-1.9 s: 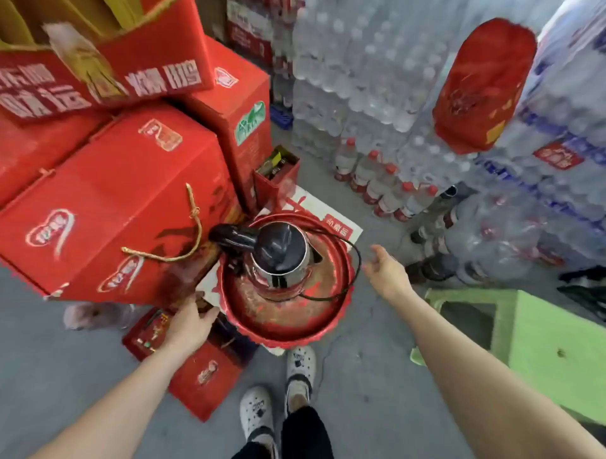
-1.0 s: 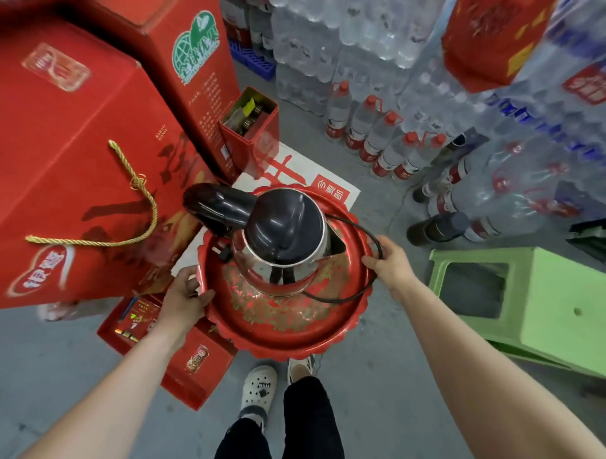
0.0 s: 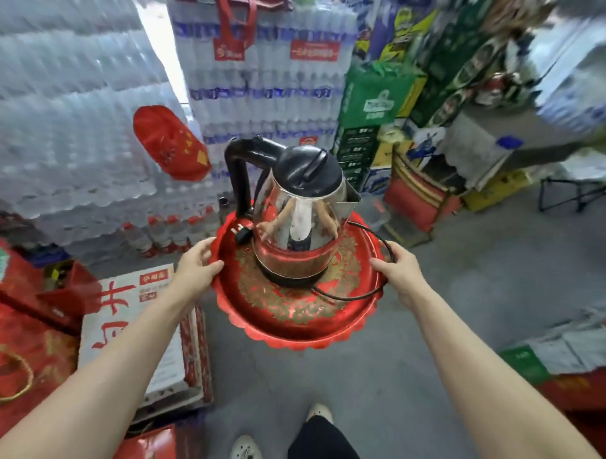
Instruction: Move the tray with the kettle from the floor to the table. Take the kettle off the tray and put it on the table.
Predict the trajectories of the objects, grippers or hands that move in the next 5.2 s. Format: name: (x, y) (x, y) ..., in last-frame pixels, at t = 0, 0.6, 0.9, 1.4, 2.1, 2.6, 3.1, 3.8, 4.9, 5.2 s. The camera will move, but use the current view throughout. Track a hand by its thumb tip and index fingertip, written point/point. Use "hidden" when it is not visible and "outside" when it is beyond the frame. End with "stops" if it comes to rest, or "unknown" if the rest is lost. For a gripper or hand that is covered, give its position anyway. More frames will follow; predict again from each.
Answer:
round red tray: (298, 273) (447, 236) (490, 218) (539, 194) outside outside outside (569, 114) (528, 116) (528, 116)
steel kettle with black handle: (299, 216) (465, 180) (515, 168) (569, 156) outside outside outside (562, 103) (528, 104) (538, 98)
black kettle base with cord: (292, 270) (444, 232) (490, 209) (541, 185) outside outside outside hidden hidden hidden
left hand: (218, 267)/(222, 241) (377, 208)/(382, 190) (430, 185)/(435, 171) (490, 161)/(494, 152) (571, 141)/(574, 135) (597, 124)/(600, 119) (592, 118)/(592, 113) (546, 110)/(542, 106) (519, 103)/(511, 97) (527, 92)/(523, 85)
right hand: (371, 264)/(373, 247) (522, 251)/(529, 238) (566, 236)/(573, 225) (605, 215)/outside outside outside outside (592, 111)/(591, 107) (548, 105)/(548, 101) (552, 96)/(548, 91)

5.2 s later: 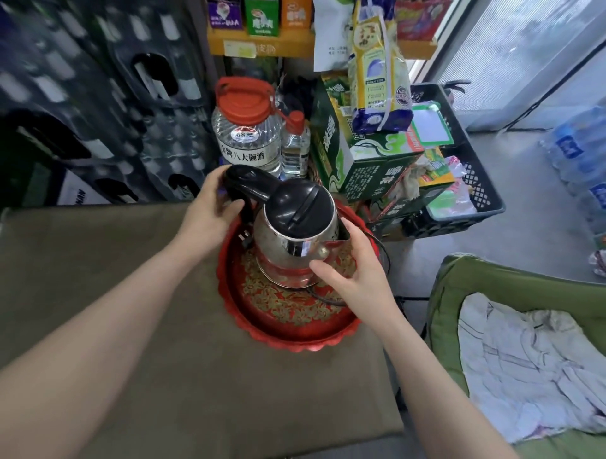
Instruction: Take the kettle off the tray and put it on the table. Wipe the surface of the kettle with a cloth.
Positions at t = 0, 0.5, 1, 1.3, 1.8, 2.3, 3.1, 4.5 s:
steel kettle with black handle: (294, 235) (285, 224) outside outside outside outside outside outside
left hand: (241, 203)/(236, 168) (203, 192)/(195, 161) outside outside outside outside outside outside
right hand: (313, 263)/(338, 217) (332, 245)/(333, 211) (57, 331)/(27, 296) outside outside outside outside/(5, 411) outside

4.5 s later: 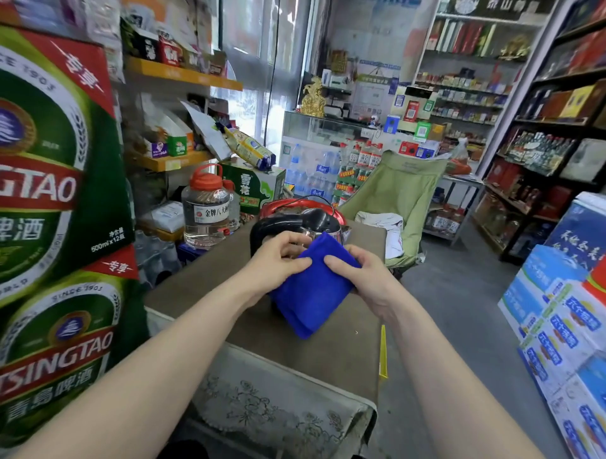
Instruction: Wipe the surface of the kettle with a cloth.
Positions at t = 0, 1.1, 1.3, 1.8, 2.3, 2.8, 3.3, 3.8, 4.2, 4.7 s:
steel kettle with black handle: (308, 232) (312, 270) (309, 270) (315, 253) (324, 253) (321, 241) (322, 242) (321, 241) (314, 230) (319, 240)
blue cloth: (312, 284) (332, 229) (334, 247) (326, 224) (340, 200) (353, 203) (346, 210) (336, 202) (340, 202) (335, 203)
left hand: (314, 257)/(314, 242) (291, 239)/(280, 242) (289, 223)/(280, 228) (279, 189)/(270, 199) (286, 179)/(273, 197) (257, 181)/(257, 196) (258, 179)/(257, 197) (271, 172)/(264, 192) (249, 166)/(247, 186) (264, 173)/(261, 191)
right hand: (322, 258)/(325, 258) (331, 245)/(333, 217) (313, 264)/(319, 232) (318, 241)/(320, 207) (333, 216)/(334, 186) (343, 216)/(352, 181) (325, 218)/(326, 186) (333, 210)/(334, 185) (340, 209)/(338, 185) (316, 216)/(316, 183)

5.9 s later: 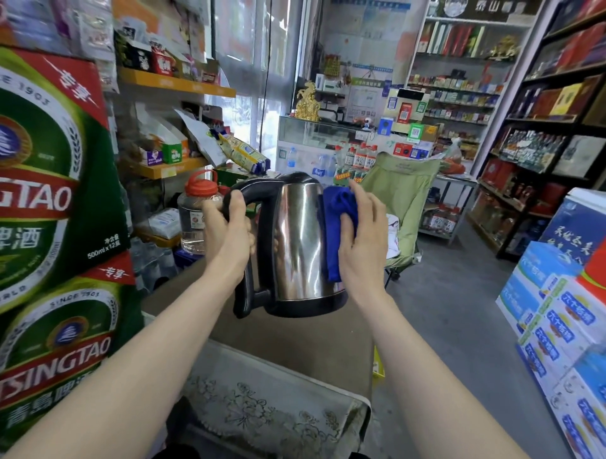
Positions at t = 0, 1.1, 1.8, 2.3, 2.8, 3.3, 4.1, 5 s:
steel kettle with black handle: (303, 246) (296, 244) (293, 244) (301, 254) (296, 237) (300, 270) (300, 285) (289, 246)
blue cloth: (339, 227) (298, 241) (291, 254) (318, 213) (339, 246) (340, 262) (285, 256) (272, 208)
left hand: (235, 189)/(235, 206) (246, 185)/(242, 201) (229, 188)/(227, 205) (241, 196)/(239, 214) (231, 186)/(229, 200) (264, 246)/(255, 251) (281, 234)/(282, 235) (282, 233)/(272, 190)
right hand: (345, 212)/(349, 183) (308, 260)/(286, 245) (308, 268)/(287, 253) (316, 235)/(308, 210) (339, 255)/(332, 237) (347, 243)/(339, 229) (305, 217)/(297, 204) (296, 206)/(305, 210)

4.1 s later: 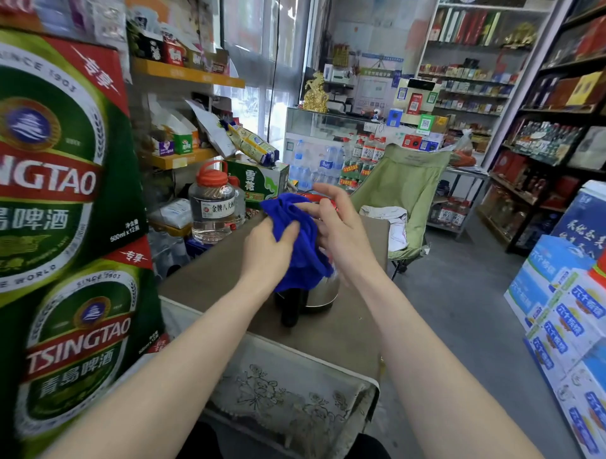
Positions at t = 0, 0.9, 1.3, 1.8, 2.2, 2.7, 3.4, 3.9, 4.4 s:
steel kettle with black handle: (312, 270) (304, 230) (309, 223) (309, 226) (308, 243) (302, 253) (298, 241) (297, 243) (304, 232)
blue cloth: (298, 241) (286, 195) (287, 179) (284, 223) (288, 216) (281, 228) (266, 226) (288, 215) (286, 246)
left hand: (295, 220)/(295, 221) (296, 219)/(286, 178) (290, 184)/(275, 157) (275, 205)/(266, 189) (303, 224)/(291, 188) (301, 232)/(288, 198) (258, 190)/(257, 188) (318, 230)/(306, 191) (301, 264)/(312, 228)
right hand: (318, 203)/(311, 191) (311, 192)/(319, 197) (313, 190)/(321, 194) (311, 200)/(330, 195) (323, 207)/(334, 208) (326, 215)/(333, 215) (335, 200)/(339, 212) (344, 196)/(343, 214) (356, 189)/(352, 211)

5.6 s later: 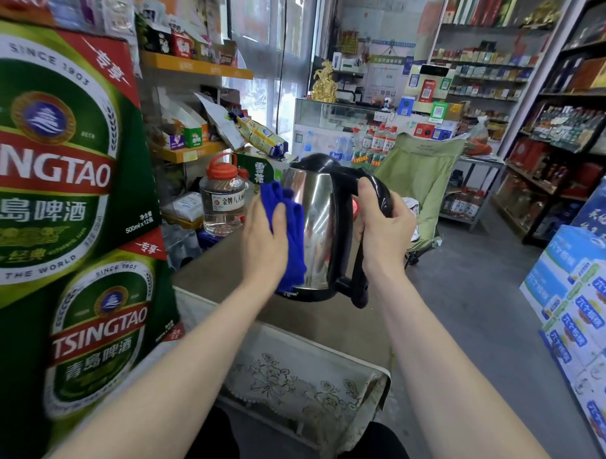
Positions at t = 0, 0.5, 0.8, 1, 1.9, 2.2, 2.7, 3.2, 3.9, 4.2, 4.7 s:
steel kettle with black handle: (310, 229) (316, 219) (310, 231) (306, 230) (313, 259) (312, 238) (318, 209) (311, 228) (318, 228) (329, 221) (320, 227)
blue cloth: (285, 232) (299, 230) (271, 225) (276, 206) (292, 214) (289, 238) (285, 242) (284, 207) (264, 236) (286, 215) (285, 204)
left hand: (279, 205)/(276, 197) (308, 223)/(286, 198) (263, 183)/(275, 192) (271, 163)/(279, 173) (301, 190)/(303, 180) (299, 239)/(299, 209) (278, 221)/(269, 204) (275, 162)/(281, 175) (272, 187)/(284, 201) (285, 174)/(292, 191) (289, 162)/(296, 170)
right hand: (361, 179)/(361, 202) (369, 182)/(373, 207) (363, 178)/(369, 205) (360, 173)/(366, 200) (320, 220)/(332, 213) (354, 194)/(354, 204) (379, 166)/(377, 191) (357, 181)/(362, 209) (398, 164)/(388, 186) (408, 156)/(405, 187) (403, 164)/(404, 198)

